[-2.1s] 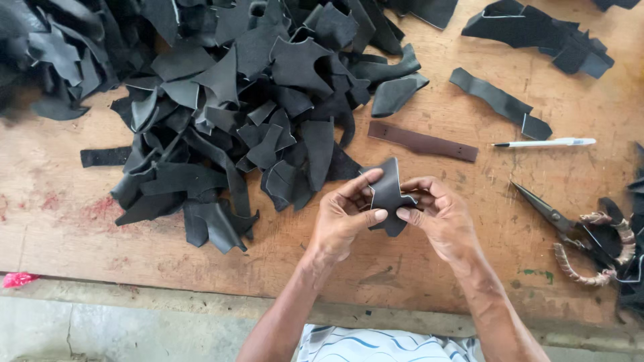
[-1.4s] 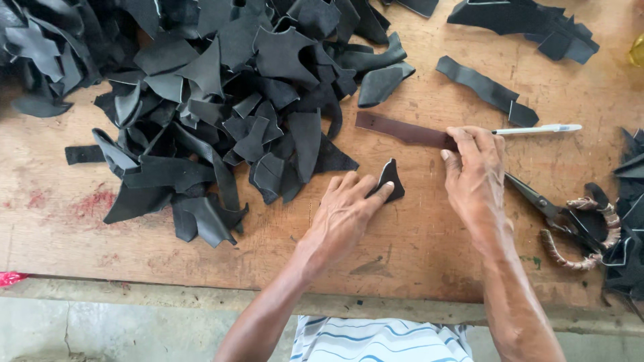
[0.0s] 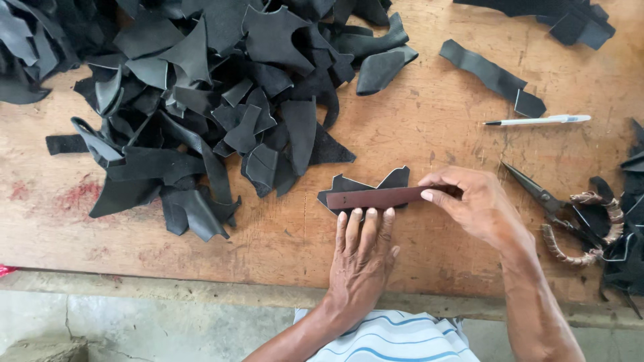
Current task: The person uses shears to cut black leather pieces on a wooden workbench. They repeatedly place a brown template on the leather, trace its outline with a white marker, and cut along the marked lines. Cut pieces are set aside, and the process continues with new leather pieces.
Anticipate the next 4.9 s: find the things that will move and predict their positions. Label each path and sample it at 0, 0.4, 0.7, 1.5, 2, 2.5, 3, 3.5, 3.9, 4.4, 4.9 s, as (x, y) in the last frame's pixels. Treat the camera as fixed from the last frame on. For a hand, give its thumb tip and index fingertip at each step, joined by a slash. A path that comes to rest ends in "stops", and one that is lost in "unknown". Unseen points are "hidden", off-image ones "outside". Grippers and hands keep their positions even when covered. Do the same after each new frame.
irregular black leather piece: (362, 193) (362, 192) (363, 192) (361, 191) (368, 186) (367, 190) (390, 168) (382, 185) (385, 186) (403, 178) (402, 175)
brown template strip: (387, 197) (385, 195) (386, 196) (384, 195) (397, 204) (387, 233) stops
shears with wrapped handles: (556, 207) (556, 207) (556, 207) (556, 207) (556, 207) (556, 207) (496, 209) (494, 213) (481, 234) (455, 234) (446, 233)
left hand: (397, 249)/(389, 212) (393, 258)/(384, 217) (389, 263)/(383, 224) (390, 248)/(379, 208) (369, 200)/(363, 176) (377, 193)/(369, 178) (404, 179)/(392, 158) (405, 180)/(408, 158) (410, 181)/(413, 169) (435, 177)/(438, 164) (434, 169)/(434, 161)
right hand: (426, 196)/(423, 183) (423, 195)/(424, 182) (423, 195)/(425, 183) (421, 194)/(422, 184) (420, 199)/(422, 189) (455, 232)/(455, 212) (490, 245)/(507, 217) (493, 242)/(503, 227) (486, 282)/(460, 259) (424, 246)/(426, 243) (416, 233)/(424, 239)

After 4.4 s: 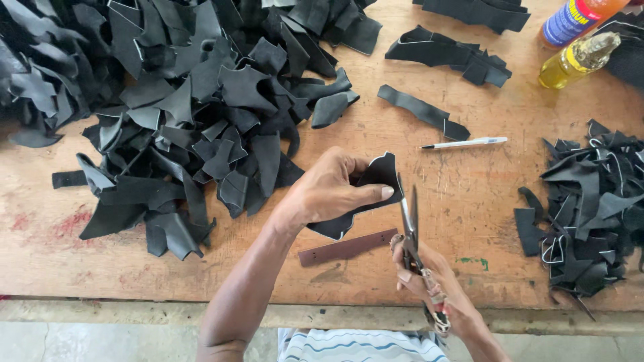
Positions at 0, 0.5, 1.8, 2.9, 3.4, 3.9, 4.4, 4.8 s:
irregular black leather piece: (362, 197) (361, 195) (367, 205) (391, 239) (341, 209) (327, 206) (324, 209) (330, 210)
shears with wrapped handles: (412, 244) (405, 247) (404, 245) (436, 265) (436, 246) (408, 199) stops
thin black leather sliver: hidden hidden hidden hidden (437, 121) (437, 121) (449, 130) (533, 179)
left hand: (388, 194)/(392, 184) (386, 187)/(388, 181) (391, 193)/(393, 189) (423, 224)/(419, 232) (361, 202)/(357, 190) (333, 218)/(331, 195) (345, 239)/(348, 213) (330, 243)/(348, 217)
right hand: (397, 268)/(399, 264) (390, 257)/(398, 262) (388, 254)/(393, 258) (404, 272)/(404, 281) (404, 263)/(408, 267) (445, 177)/(451, 176) (457, 136)/(464, 140) (414, 238)/(429, 205)

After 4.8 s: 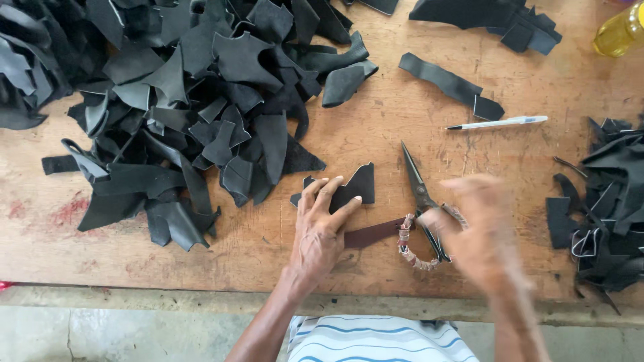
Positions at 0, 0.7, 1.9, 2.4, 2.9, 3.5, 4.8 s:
irregular black leather piece: (340, 191) (350, 199) (347, 180) (351, 173) (348, 180) (352, 169) (340, 207)
brown template strip: (366, 236) (366, 236) (366, 236) (366, 236) (366, 236) (366, 236) (380, 215)
left hand: (339, 225)/(359, 199) (353, 222)/(357, 181) (360, 243)/(355, 209) (378, 219)/(362, 180) (388, 243)/(364, 201) (373, 226)/(345, 180) (377, 259)/(366, 221)
right hand: (428, 221)/(446, 187) (363, 209)/(379, 188) (360, 196)/(358, 186) (369, 170)/(364, 165) (366, 188)/(364, 184) (373, 166)/(374, 163) (415, 213)/(407, 203)

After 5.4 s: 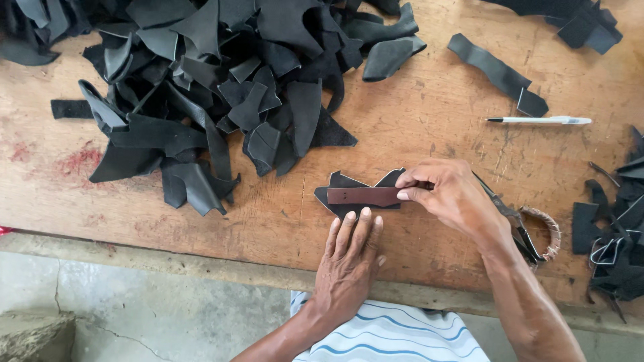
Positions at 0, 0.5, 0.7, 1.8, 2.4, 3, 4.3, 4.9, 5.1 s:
left hand: (382, 260)/(377, 221) (377, 263)/(377, 232) (375, 261)/(372, 231) (375, 258)/(363, 223) (350, 206)/(354, 190) (370, 254)/(364, 223) stops
right hand: (401, 196)/(400, 183) (403, 197)/(403, 181) (404, 198)/(404, 181) (414, 200)/(408, 186) (430, 195)/(431, 184) (422, 205)/(426, 198) (422, 209)/(424, 200) stops

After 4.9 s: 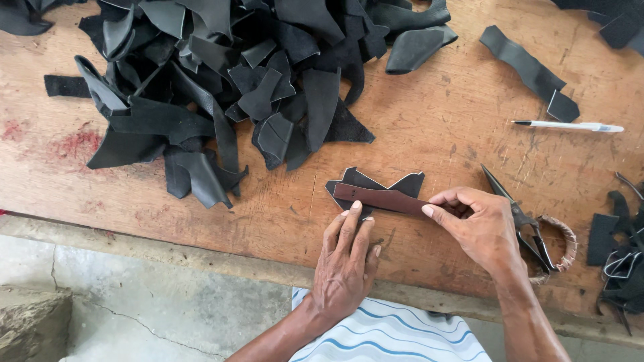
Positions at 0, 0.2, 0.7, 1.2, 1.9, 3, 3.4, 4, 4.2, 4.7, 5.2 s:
irregular black leather piece: (371, 192) (371, 192) (372, 191) (373, 192) (369, 187) (379, 185) (385, 188) (397, 195) (428, 207) (467, 220) (486, 207)
brown template strip: (392, 200) (393, 200) (393, 199) (394, 200) (391, 198) (387, 191) (394, 191) (402, 200) (435, 213) (475, 227) (502, 224)
left hand: (377, 250)/(367, 218) (377, 250)/(368, 219) (377, 250)/(367, 220) (378, 251)/(368, 221) (381, 217)/(371, 204) (372, 191)/(381, 180) (362, 193)/(382, 186) (383, 202)/(394, 198) (414, 209)/(431, 206) (454, 227)/(472, 219) (478, 216)/(494, 202)
right hand: (429, 210)/(432, 202) (429, 211)/(432, 201) (429, 209)/(433, 202) (432, 210)/(437, 205) (467, 185)/(466, 174) (388, 198)/(395, 173) (392, 203)/(399, 178) (405, 210)/(413, 192) (434, 221)/(448, 204) (495, 234)/(506, 223) (578, 181)/(629, 175)

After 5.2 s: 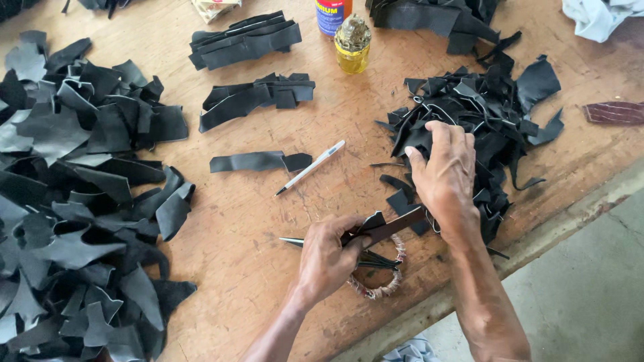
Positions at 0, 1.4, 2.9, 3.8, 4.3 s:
irregular black leather piece: (364, 227) (263, 316) (256, 301) (270, 283) (287, 274)
brown template strip: (386, 229) (283, 315) (273, 304) (285, 283) (302, 268)
left hand: (365, 239)/(366, 220) (273, 328)/(268, 313) (265, 313)/(256, 297) (278, 291)/(268, 277) (291, 279)/(284, 258)
right hand: (409, 151)/(427, 124) (313, 253)/(295, 242) (321, 293)/(297, 251) (332, 235)/(316, 208) (217, 251)/(197, 232)

